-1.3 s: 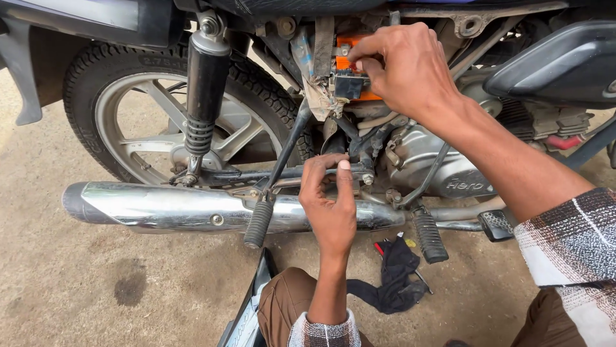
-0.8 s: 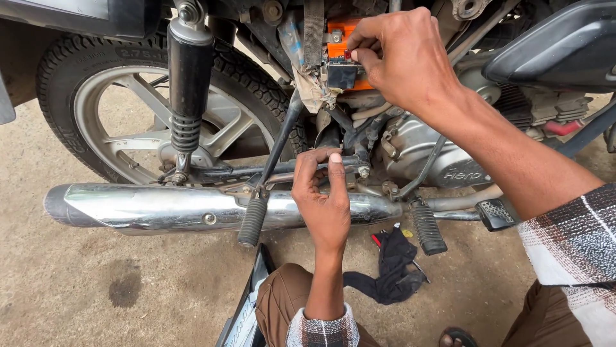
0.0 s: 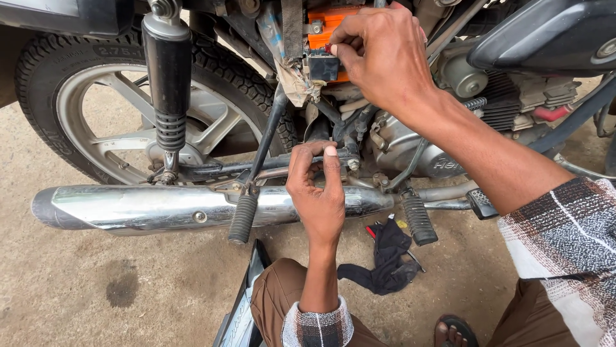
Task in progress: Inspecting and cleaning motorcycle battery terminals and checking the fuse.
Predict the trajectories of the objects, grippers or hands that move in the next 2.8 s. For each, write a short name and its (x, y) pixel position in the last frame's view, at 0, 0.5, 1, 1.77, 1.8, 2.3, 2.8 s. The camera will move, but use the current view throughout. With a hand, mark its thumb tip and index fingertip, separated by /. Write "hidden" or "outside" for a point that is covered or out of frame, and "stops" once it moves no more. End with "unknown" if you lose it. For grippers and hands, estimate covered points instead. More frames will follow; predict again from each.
grey rubber tube: (380, 3) (380, 3) (380, 3) (380, 3) (380, 3) (380, 3) (358, 30)
left hand: (331, 149)/(336, 147) (336, 147)/(334, 142) (336, 127)/(316, 102) (321, 101)/(318, 50) (321, 101)/(319, 50) (321, 96)/(315, 50) (324, 100)/(302, 31)
right hand: (339, 46)/(340, 43) (343, 50)/(342, 48) (336, 78)/(332, 48) (330, 91)/(327, 52) (330, 91)/(327, 54) (344, 85)/(336, 53) (359, 63)/(354, 15)

